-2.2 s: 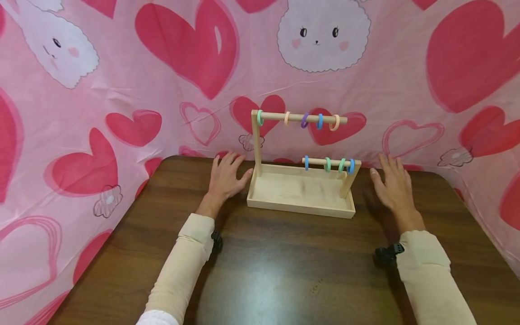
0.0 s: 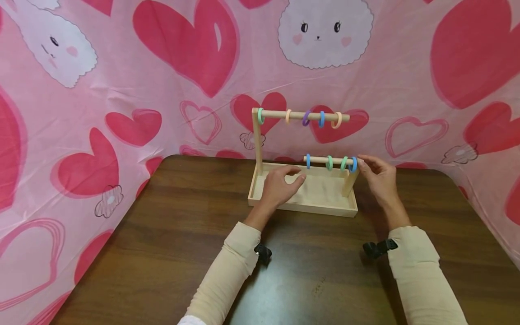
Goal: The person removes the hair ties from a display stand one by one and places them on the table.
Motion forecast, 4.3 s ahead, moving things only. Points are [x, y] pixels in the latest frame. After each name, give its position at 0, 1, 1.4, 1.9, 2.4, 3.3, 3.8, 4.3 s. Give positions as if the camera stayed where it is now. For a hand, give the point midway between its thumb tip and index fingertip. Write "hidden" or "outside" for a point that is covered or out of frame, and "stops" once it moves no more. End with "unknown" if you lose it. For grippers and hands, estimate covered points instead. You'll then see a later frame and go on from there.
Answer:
blue hair tie: [308, 162] [308, 162] [309, 161] [308, 160] [307, 160] [302, 158] [299, 159] [296, 162]
left hand: [304, 173] [311, 169] [313, 168] [314, 167] [312, 166] [306, 164] [301, 164] [298, 166]

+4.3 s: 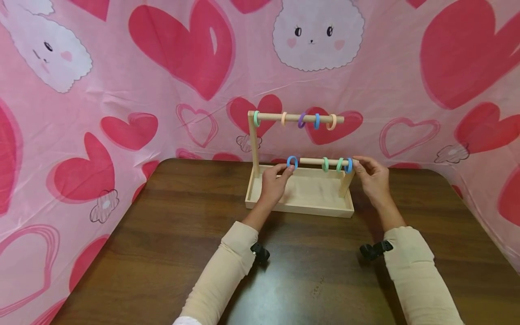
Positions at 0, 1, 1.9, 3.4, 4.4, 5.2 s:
blue hair tie: [292, 163] [291, 170] [296, 178] [287, 209] [272, 221] [268, 220]
left hand: [294, 167] [292, 175] [297, 181] [285, 211] [270, 222] [268, 222]

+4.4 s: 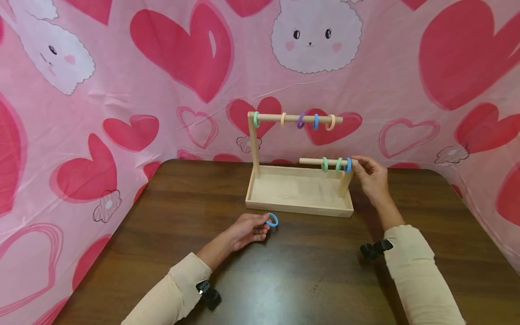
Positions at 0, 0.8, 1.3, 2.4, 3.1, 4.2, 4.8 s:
left hand: [270, 222] [268, 222] [258, 219] [280, 195] [306, 182] [327, 175] [331, 171]

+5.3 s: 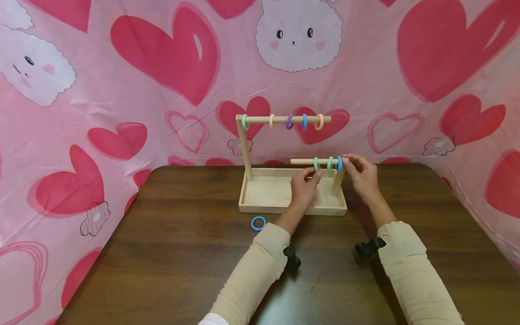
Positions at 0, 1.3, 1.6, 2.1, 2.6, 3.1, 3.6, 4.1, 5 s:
mint green hair tie: [316, 164] [310, 162] [308, 162] [300, 162] [292, 162] [288, 163] [283, 165] [281, 168] [288, 183]
left hand: [323, 170] [316, 167] [313, 166] [305, 166] [297, 167] [293, 167] [285, 170] [282, 173] [288, 188]

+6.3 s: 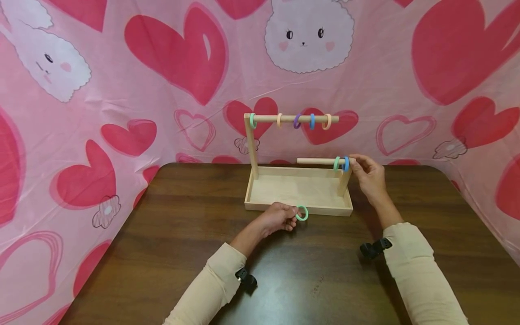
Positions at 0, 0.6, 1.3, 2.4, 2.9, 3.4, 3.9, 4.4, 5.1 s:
left hand: [300, 216] [301, 222] [299, 223] [291, 218] [290, 214] [304, 208] [314, 195] [324, 182] [337, 170]

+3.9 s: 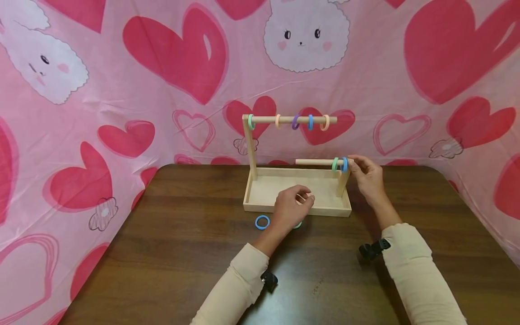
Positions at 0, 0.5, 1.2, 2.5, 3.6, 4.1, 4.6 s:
mint green hair tie: [335, 164] [335, 164] [335, 164] [333, 165] [322, 164] [311, 164] [298, 164]
left hand: [313, 195] [322, 182] [336, 170] [333, 165] [322, 165] [310, 164] [296, 164]

